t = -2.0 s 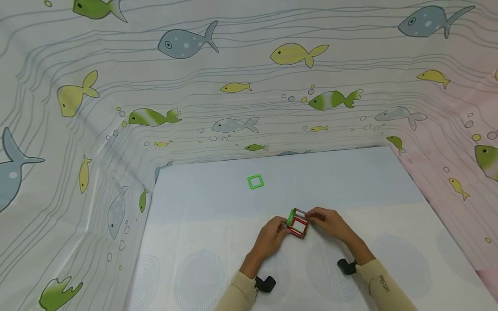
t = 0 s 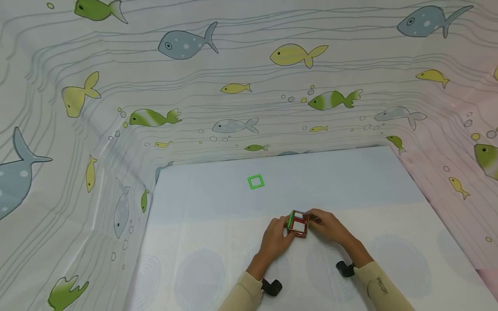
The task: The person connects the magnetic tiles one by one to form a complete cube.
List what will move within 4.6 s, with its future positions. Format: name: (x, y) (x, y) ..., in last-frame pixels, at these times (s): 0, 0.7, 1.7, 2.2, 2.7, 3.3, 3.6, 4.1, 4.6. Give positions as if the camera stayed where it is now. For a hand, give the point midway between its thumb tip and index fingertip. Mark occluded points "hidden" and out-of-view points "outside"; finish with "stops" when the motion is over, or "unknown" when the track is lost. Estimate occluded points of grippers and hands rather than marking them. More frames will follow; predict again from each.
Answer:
left hand: (289, 224) (291, 226) (293, 235) (293, 230) (291, 233) (289, 227) (290, 229) stops
right hand: (301, 221) (302, 221) (303, 221) (303, 221) (302, 219) (289, 191) (275, 186) (257, 180) (251, 183)

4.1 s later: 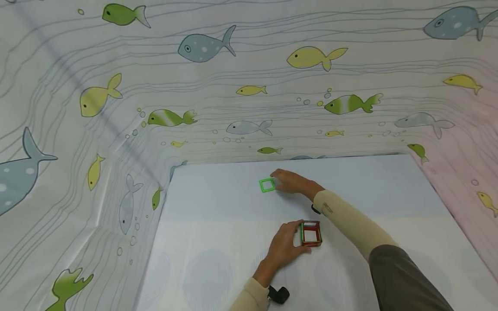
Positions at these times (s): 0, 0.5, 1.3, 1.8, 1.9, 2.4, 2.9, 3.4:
green square magnetic tile: (268, 185) (267, 184) (287, 185) (309, 201) (312, 204) (313, 224) (312, 230) (312, 231)
right hand: (269, 183) (263, 185) (283, 186) (304, 203) (307, 207) (309, 226) (308, 231) (309, 233)

